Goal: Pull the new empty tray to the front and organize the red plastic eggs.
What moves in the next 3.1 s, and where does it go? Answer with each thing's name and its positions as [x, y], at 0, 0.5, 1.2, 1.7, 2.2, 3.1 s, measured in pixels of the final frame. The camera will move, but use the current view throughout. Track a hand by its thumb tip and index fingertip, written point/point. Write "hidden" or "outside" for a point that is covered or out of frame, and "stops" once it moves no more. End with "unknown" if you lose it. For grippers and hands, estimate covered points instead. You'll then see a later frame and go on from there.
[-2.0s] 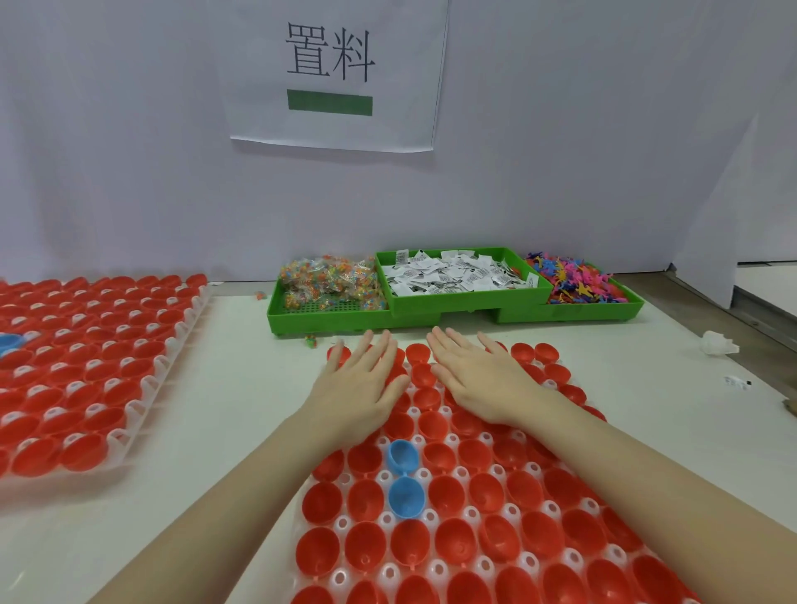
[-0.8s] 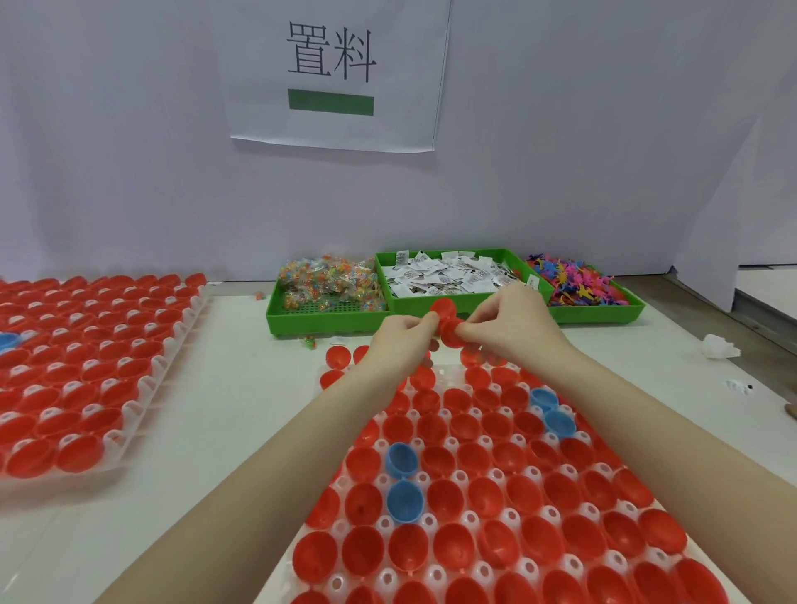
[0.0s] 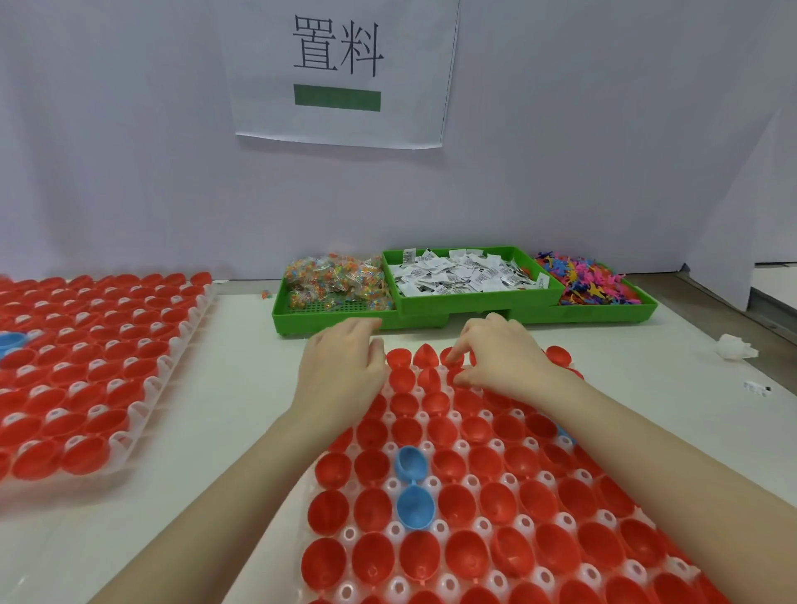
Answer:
red plastic egg half: [452, 357] [479, 357] [479, 357] [479, 357] [464, 356] [440, 354]
red plastic egg half: [426, 357] [426, 357] [426, 357] [426, 357] [426, 357] [433, 327]
left hand: [378, 327]/[378, 307] [393, 380]/[375, 335] [461, 389]/[438, 337] [473, 383]/[448, 338] [389, 331]/[396, 337] [422, 318]/[426, 314]
right hand: [442, 373]/[437, 354] [458, 377]/[461, 339] [484, 375]/[491, 339] [475, 379]/[475, 340] [429, 336]/[424, 314] [438, 357]/[458, 373]

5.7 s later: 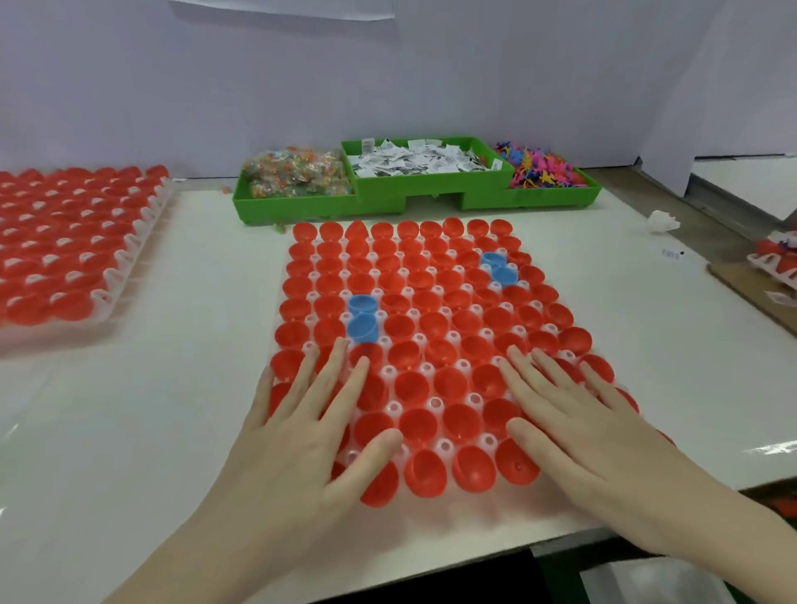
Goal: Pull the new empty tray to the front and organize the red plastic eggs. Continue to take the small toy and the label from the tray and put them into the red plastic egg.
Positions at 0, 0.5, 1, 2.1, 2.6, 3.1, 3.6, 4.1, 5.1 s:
clear tray of red egg halves: [436, 349] [438, 347] [430, 330] stops
clear packet of colorful beads: hidden hidden hidden hidden [284, 168] [245, 138] [258, 148] [321, 163] [307, 173]
left hand: [388, 435]/[371, 333] [235, 345]/[262, 341] [244, 319]/[229, 289] [317, 190]/[292, 181] [293, 177]/[288, 186] [237, 120]/[244, 142] [276, 147]/[274, 147] [326, 150]/[327, 169] [308, 163]/[315, 171]

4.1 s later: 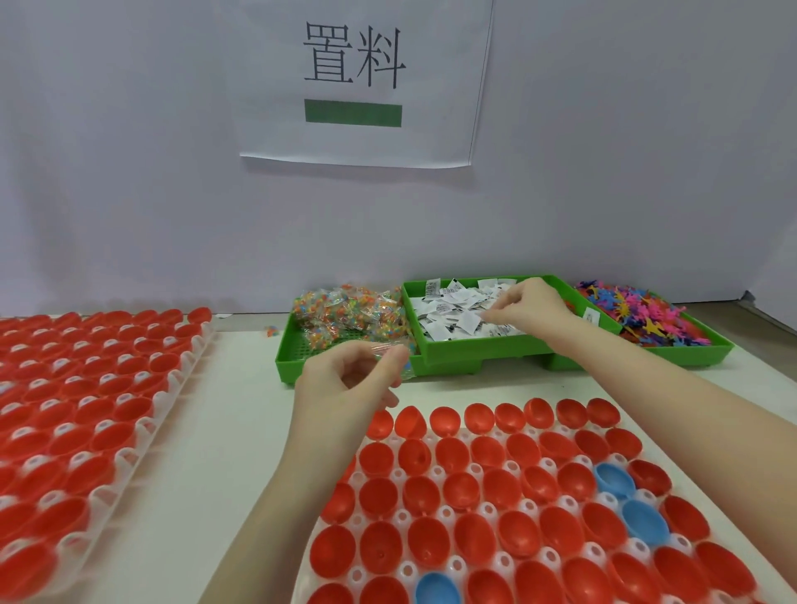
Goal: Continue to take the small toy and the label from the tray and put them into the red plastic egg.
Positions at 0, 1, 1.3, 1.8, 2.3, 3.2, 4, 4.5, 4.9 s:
clear packet of colorful beads: [396, 359] [375, 361] [374, 352] hidden hidden hidden hidden hidden hidden
small purple toy: hidden hidden hidden hidden [428, 333] [401, 382] [350, 383] [342, 382] [350, 409]
white folded paper label: hidden [450, 325] [454, 280] [395, 341] [339, 386] [357, 390] [343, 396] [344, 397] [351, 416]
left hand: [404, 342]/[404, 367] [376, 348]/[384, 360] [375, 335]/[380, 342] [388, 301]/[419, 361] [346, 377]/[363, 383] [369, 386]/[392, 394] [339, 389]/[369, 382] [338, 380]/[313, 358] [358, 433]/[348, 399]
right hand: [478, 315]/[489, 318] [459, 332]/[439, 323] [444, 290]/[449, 294] [437, 361]/[440, 369] [393, 343]/[365, 300] [385, 370]/[350, 354] [332, 371]/[279, 306] [335, 373]/[323, 377] [348, 397]/[337, 402]

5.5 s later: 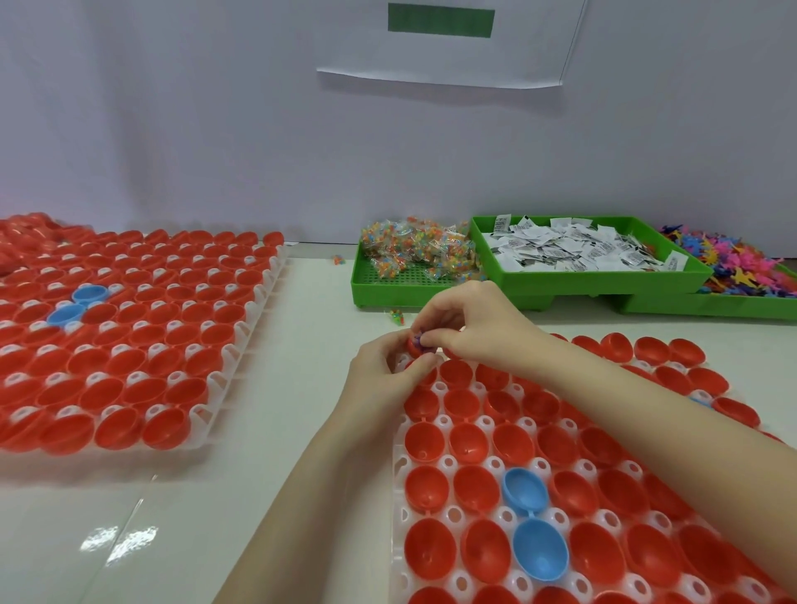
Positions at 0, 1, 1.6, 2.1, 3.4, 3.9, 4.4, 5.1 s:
clear packet of colorful beads: hidden hidden hidden [406, 245] [445, 240] [573, 238] [591, 244] [568, 247]
small yellow toy: hidden hidden hidden hidden hidden [646, 216] [595, 239] [575, 244]
white folded paper label: hidden hidden hidden [600, 241] hidden hidden hidden [646, 243]
left hand: [435, 352]/[443, 334] [371, 322]/[369, 298] [456, 270]/[404, 242] [399, 265]/[407, 252] [425, 254]/[440, 234] [560, 255]/[574, 240] [594, 247]/[616, 218] [611, 270]/[607, 240]
right hand: [419, 337]/[410, 332] [482, 272]/[479, 266] [550, 270]/[569, 256] [604, 246]/[589, 233] [700, 291]/[745, 286] [630, 207]/[609, 225] [591, 231]/[558, 236] [606, 244]/[576, 172]

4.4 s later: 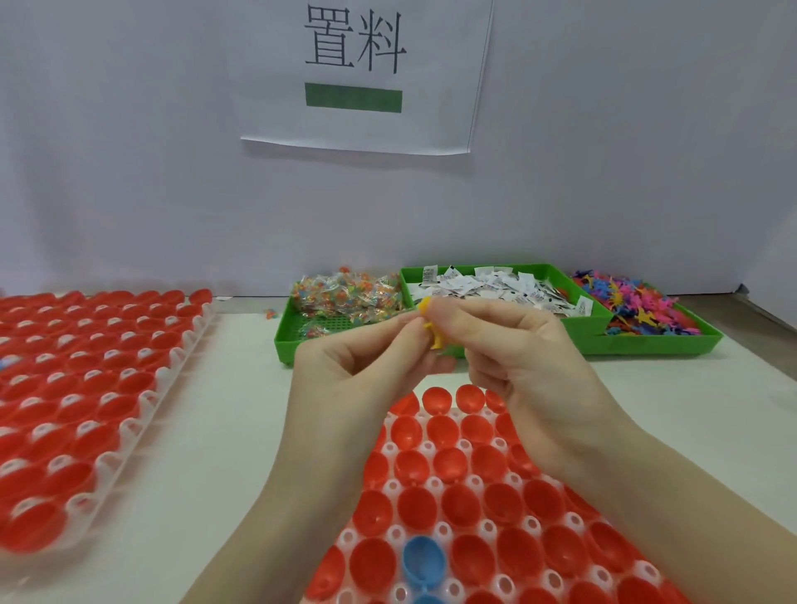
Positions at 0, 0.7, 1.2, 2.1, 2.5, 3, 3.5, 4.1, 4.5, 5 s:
clear packet of colorful beads: [421, 329] [405, 332] [395, 346] [386, 360] [379, 377] [372, 400] stops
small yellow toy: [430, 321] [413, 328] hidden hidden hidden hidden hidden [375, 399] [377, 391] [377, 391]
white folded paper label: hidden [492, 317] [431, 343] [386, 366] [377, 382] [369, 402] stops
left hand: [439, 325]/[458, 297] [452, 347]/[446, 320] [453, 358]/[463, 325] [391, 388]/[359, 348] [396, 399]/[383, 378] [398, 402]/[384, 394] [397, 403]/[375, 420] [393, 404]/[374, 385] [365, 352]/[341, 330] [375, 316]/[352, 302]
right hand: [437, 309]/[418, 311] [470, 313]/[438, 249] [404, 331]/[412, 264] [380, 349]/[370, 361] [371, 363]/[362, 367] [365, 397]/[354, 396] [362, 406]/[362, 384] [371, 399]/[357, 373] [597, 250]/[591, 247] [591, 327]/[598, 310]

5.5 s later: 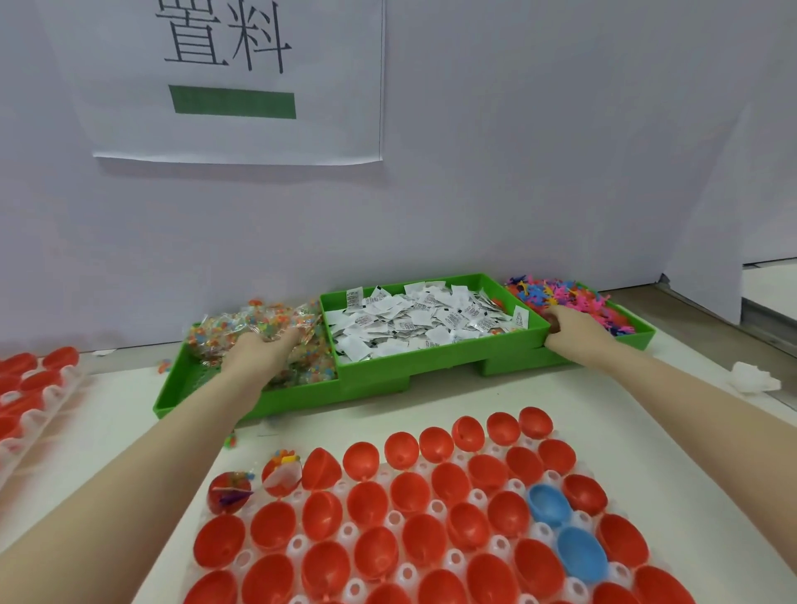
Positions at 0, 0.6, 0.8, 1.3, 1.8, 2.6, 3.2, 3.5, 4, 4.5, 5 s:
clear packet of colorful beads: hidden [254, 329] [239, 330] [233, 343] [249, 384] [232, 385] [249, 395] [255, 398] [254, 403] [259, 388] [273, 392]
small pink toy: hidden hidden [583, 298] [584, 299] [517, 288] hidden hidden hidden [494, 267] [390, 358] [372, 369]
white folded paper label: hidden hidden hidden hidden hidden hidden hidden [465, 330] [449, 277] [291, 377] [282, 381]
left hand: [298, 321]/[284, 359] [267, 320]/[271, 332] [255, 321]/[240, 321] [235, 324]/[234, 334] [243, 356]/[267, 356] [234, 358]/[255, 367] [243, 362]/[258, 375] [253, 363]/[269, 376] [250, 366]/[273, 392] [256, 349]/[337, 362] [277, 356]/[303, 353]
right hand: [545, 339]/[536, 320] [543, 325]/[552, 318] [548, 306]/[580, 294] [556, 295]/[574, 292] [495, 272]/[502, 291] [438, 336]/[476, 328] [449, 321]/[477, 328] [468, 336]/[490, 324] [440, 273]/[449, 279] [281, 394]/[315, 386] [312, 317]/[306, 320]

